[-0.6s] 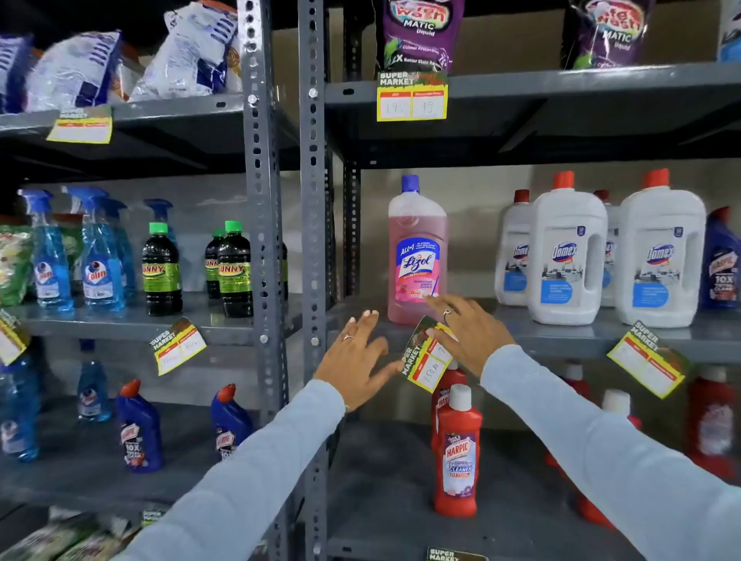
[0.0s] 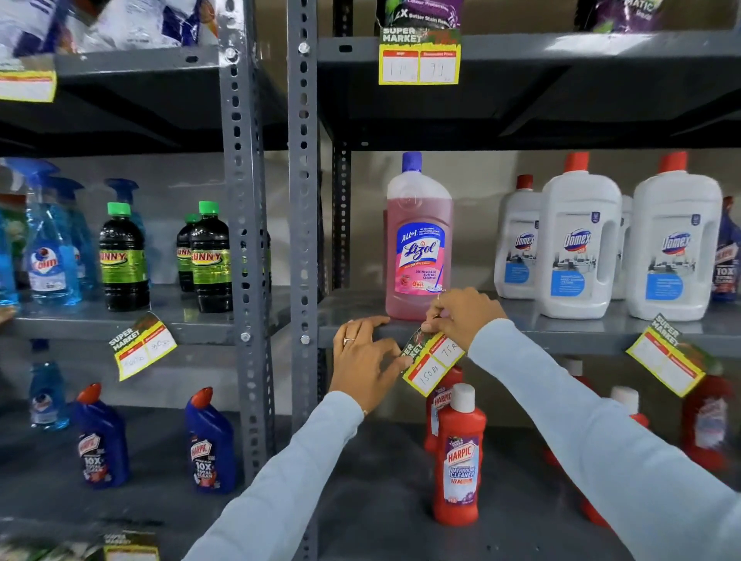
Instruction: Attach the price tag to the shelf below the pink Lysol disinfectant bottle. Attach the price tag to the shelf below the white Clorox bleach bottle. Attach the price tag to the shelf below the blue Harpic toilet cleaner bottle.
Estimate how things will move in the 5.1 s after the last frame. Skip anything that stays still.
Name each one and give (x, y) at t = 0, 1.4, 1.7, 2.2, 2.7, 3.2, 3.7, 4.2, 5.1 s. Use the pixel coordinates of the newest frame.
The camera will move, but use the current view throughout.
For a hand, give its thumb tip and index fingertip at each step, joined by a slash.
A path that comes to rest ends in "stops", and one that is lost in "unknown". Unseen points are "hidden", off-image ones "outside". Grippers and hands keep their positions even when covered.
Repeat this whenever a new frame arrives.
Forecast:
yellow price tag marked 150/75: (431, 359) (420, 361) (419, 360) (395, 359) stops
yellow price tag marked 200/160: (668, 356) (668, 356) (668, 356) (678, 355) (670, 361) (682, 394) (688, 367) stops
left hand: (409, 354)/(399, 358) (406, 337)/(385, 340) (396, 339)/(387, 320) (555, 300)/(553, 283) (686, 323)/(665, 325) (668, 357)/(667, 366) (669, 347)/(662, 346) (670, 341)/(653, 342) (739, 392)/(717, 333)
right hand: (423, 324)/(431, 325) (440, 332)/(455, 333) (457, 335)/(466, 324) (676, 338)/(697, 327) (705, 364)/(733, 371) (719, 375)/(714, 375) (721, 347)/(720, 352) (708, 336)/(734, 338) outside

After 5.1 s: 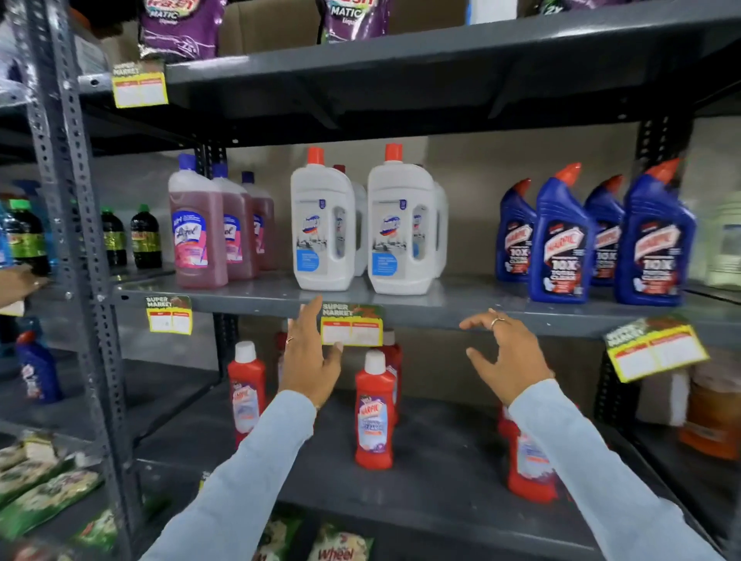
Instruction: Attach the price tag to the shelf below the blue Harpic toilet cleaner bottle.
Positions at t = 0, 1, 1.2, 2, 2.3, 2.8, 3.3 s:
yellow price tag marked 120/100: (655, 348) (686, 353) (675, 393) (657, 347) (660, 349) (650, 350) (645, 349)
left hand: (336, 345)/(320, 298) (632, 334)/(615, 337) (629, 366)/(611, 369) (617, 320)/(606, 324) (620, 324)/(605, 331) (616, 322)/(604, 305) (583, 327)/(601, 311)
right hand: (469, 352)/(459, 331) (679, 323)/(683, 326) (685, 376)/(687, 375) (670, 325)/(677, 328) (672, 328)/(699, 320) (638, 321)/(648, 306) outside

